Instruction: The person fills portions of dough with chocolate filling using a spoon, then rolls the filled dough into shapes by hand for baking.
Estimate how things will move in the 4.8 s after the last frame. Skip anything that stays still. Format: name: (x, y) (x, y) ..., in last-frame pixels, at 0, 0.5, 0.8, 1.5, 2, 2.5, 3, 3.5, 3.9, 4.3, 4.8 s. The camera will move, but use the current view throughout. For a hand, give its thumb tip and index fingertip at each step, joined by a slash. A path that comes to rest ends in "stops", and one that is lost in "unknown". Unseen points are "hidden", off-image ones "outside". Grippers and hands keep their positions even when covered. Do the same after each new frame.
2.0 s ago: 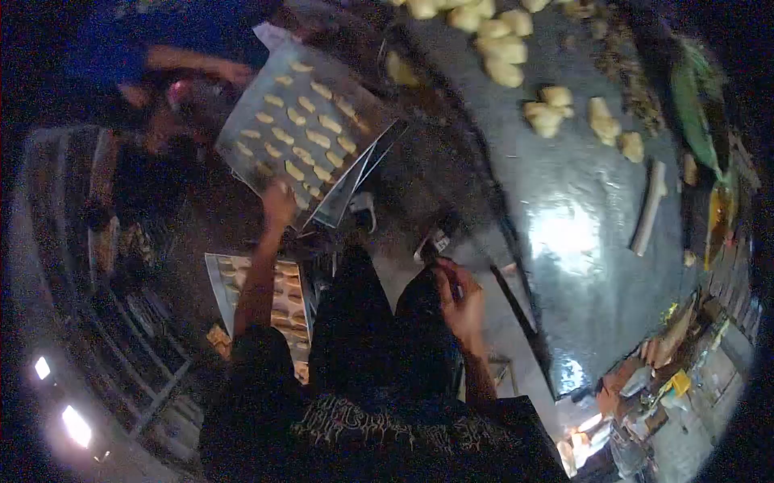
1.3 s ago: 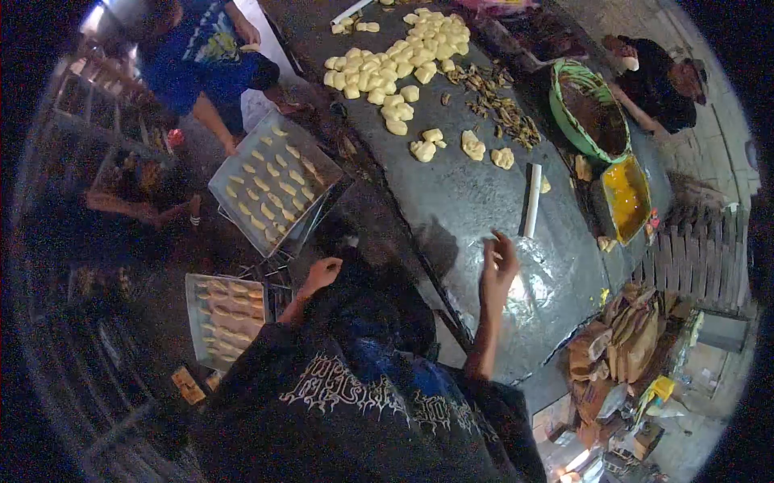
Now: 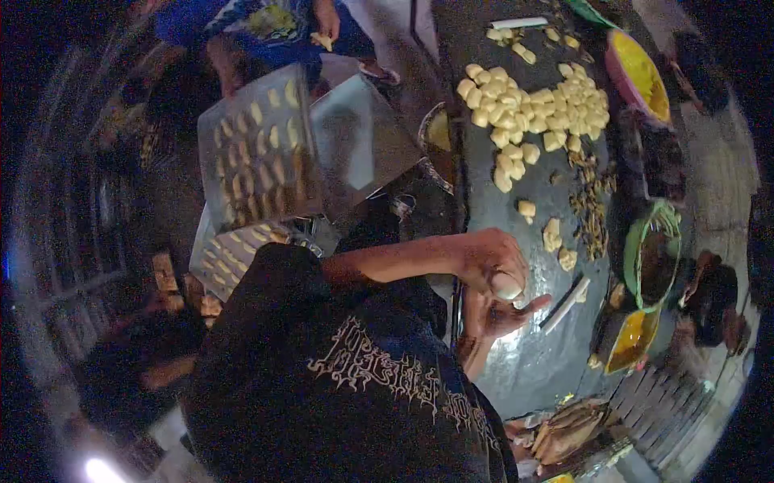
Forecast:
pale dough portion: (505, 286) (578, 385) (613, 324) (636, 262) (659, 272) (586, 351) (565, 334) (577, 216) (571, 151) (566, 156) (556, 160)
left hand: (502, 306)/(513, 293) (535, 348)/(560, 338) (547, 287)/(556, 283) (590, 219)/(593, 221) (583, 251)/(586, 248) (589, 342)/(577, 354) (564, 322)/(578, 326) (574, 209)/(586, 211) (574, 141)/(579, 147) (567, 140)/(573, 149) (556, 145)/(564, 153)
right hand: (535, 294)/(514, 268) (575, 404)/(575, 378) (624, 335)/(613, 326) (639, 261)/(636, 254) (665, 272)/(662, 262) (589, 381)/(582, 349) (561, 375)/(558, 359) (600, 289)/(596, 279) (593, 232)/(597, 227) (584, 216)/(591, 209) (584, 210)/(588, 203)

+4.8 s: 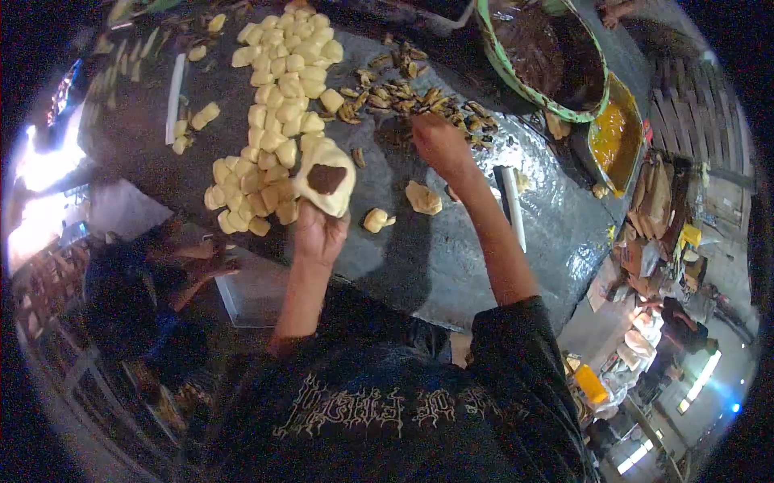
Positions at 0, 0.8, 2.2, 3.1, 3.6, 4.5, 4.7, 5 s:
white rolling pin: (514, 209) (514, 209) (514, 209) (513, 221) (483, 284) (513, 228) stops
pale dough portion: (325, 178) (528, 331) (491, 301) (488, 292) (484, 299) (500, 282) (500, 274) (500, 275)
left hand: (301, 186)/(319, 165) (513, 364)/(534, 331) (491, 306)/(485, 296) (482, 280)/(483, 269) (479, 290)/(484, 269) (492, 270)/(505, 252) (475, 291)/(486, 280) (482, 281)/(491, 266)
right hand: (420, 133)/(414, 121) (543, 410)/(552, 427) (500, 309)/(503, 303) (515, 255)/(523, 241) (498, 301)/(500, 285) (531, 287)/(548, 278) (489, 302)/(497, 293) (506, 286)/(524, 278)

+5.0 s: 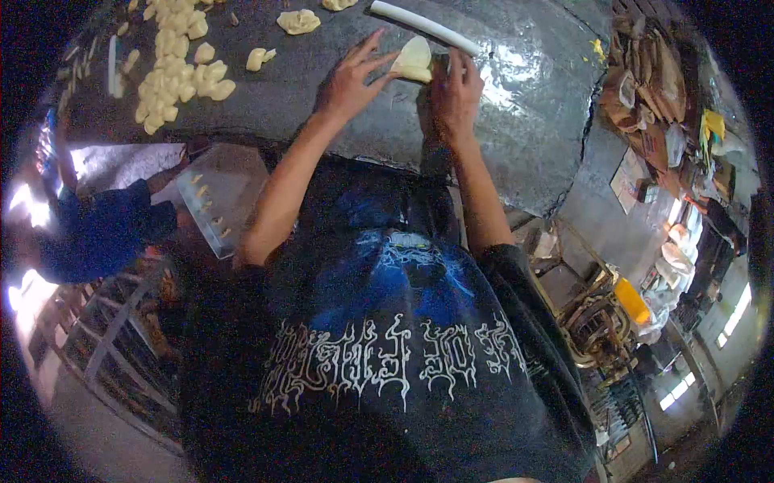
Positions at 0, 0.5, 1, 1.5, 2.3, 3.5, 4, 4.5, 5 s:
pale dough portion: (412, 62) (413, 37) (418, 32) (609, 162) (534, 151) stops
pale dough portion: (339, 4) (339, 4) (339, 4) (339, 4) (339, 4) (407, 186) (394, 161) outside outside
left hand: (393, 78)/(397, 55) (405, 40)/(394, 11) (383, 32)/(373, 5) (383, 116)/(382, 93) (285, 56)/(291, 44) (502, 218)/(498, 207) (469, 167)/(451, 168) outside outside
right hand: (434, 79)/(451, 58) (418, 48)/(455, 26) (434, 41)/(442, 28) (586, 144)/(590, 145) (391, 56)/(388, 32) (441, 198)/(418, 166) (406, 158)/(384, 136) outside outside

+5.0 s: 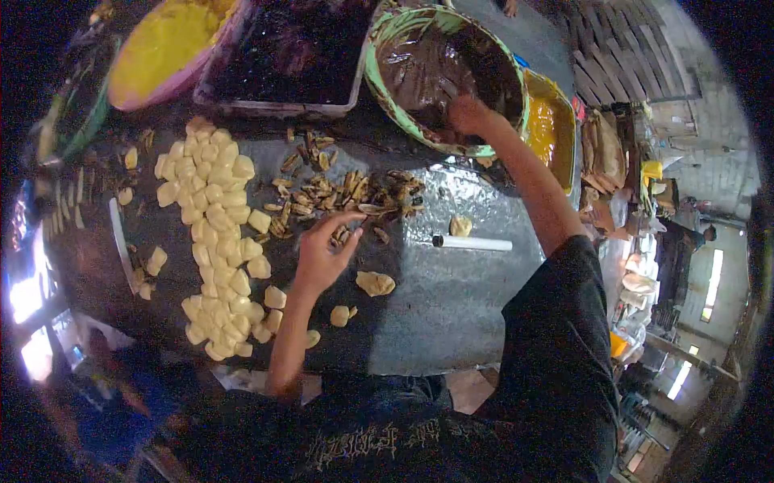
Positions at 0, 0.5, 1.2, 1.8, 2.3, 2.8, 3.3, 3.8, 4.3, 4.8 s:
pale dough portion: (457, 111) (492, 147) (511, 375) (473, 386) (317, 288) (278, 281) (325, 379) (348, 372) (367, 346) (474, 434)
brown banana slice: hidden hidden hidden hidden hidden hidden hidden hidden (395, 199) (493, 478)
left hand: (357, 233)/(358, 218) (412, 265)/(414, 245) (471, 369)/(487, 364) (435, 385)/(446, 369) (299, 300)/(303, 265) (270, 300)/(260, 266) (290, 384)/(299, 356) (298, 356)/(329, 332) (376, 338)/(322, 271) (453, 433)/(407, 357)
right hand: (452, 116)/(451, 110) (525, 136)/(488, 137) (508, 374)/(497, 364) (491, 363)/(470, 358) (379, 235)/(372, 231) (368, 192)/(365, 183) (364, 183)/(357, 174) (359, 181)/(360, 171) (414, 221)/(415, 207) (522, 458)/(525, 472)

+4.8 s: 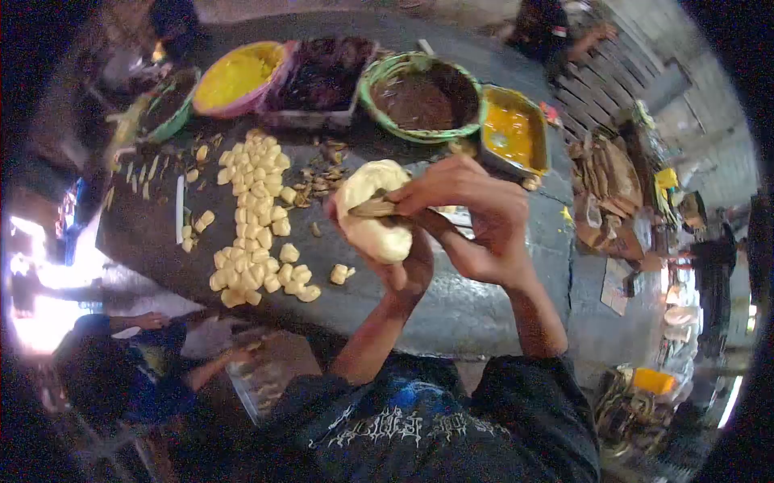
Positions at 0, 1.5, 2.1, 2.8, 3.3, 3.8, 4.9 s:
white rolling pin: (455, 220) (455, 220) (455, 220) (455, 220) (455, 218) (445, 294) (440, 269)
pale dough portion: (376, 210) (511, 287) (489, 317) (435, 289) (443, 297) (445, 305) (435, 286)
left hand: (371, 240)/(347, 193) (486, 276)/(485, 242) (469, 304)/(464, 296) (439, 291)/(439, 286) (426, 287)/(425, 275) (438, 296)/(431, 274) (462, 308)/(459, 290)
right hand: (423, 226)/(410, 208) (507, 275)/(508, 256) (487, 304)/(485, 298) (452, 285)/(468, 279) (474, 234)/(471, 217) (461, 300)/(452, 286) (451, 256)/(455, 227)

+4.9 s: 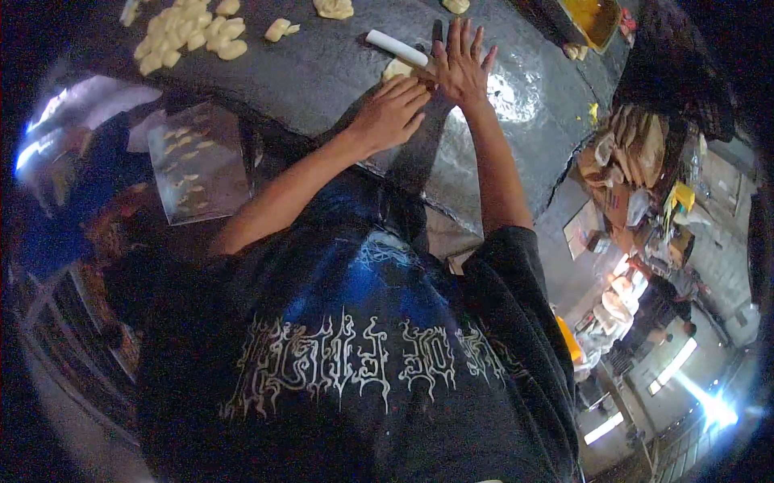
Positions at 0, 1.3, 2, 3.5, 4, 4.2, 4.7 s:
white rolling pin: (414, 56) (450, 14) stops
pale dough portion: (398, 74) (423, 55) (425, 61) (595, 202) (529, 194) stops
left hand: (423, 116)/(429, 91) (410, 60)/(417, 41) (408, 96)/(414, 63) (401, 115)/(399, 86) (343, 77)/(340, 57) (316, 30)/(316, 17) outside
right hand: (436, 46)/(458, 19) (446, 69)/(451, 44) (407, 96)/(424, 65) (566, 207)/(575, 209) (520, 220)/(536, 217) (456, 122)/(470, 99) outside

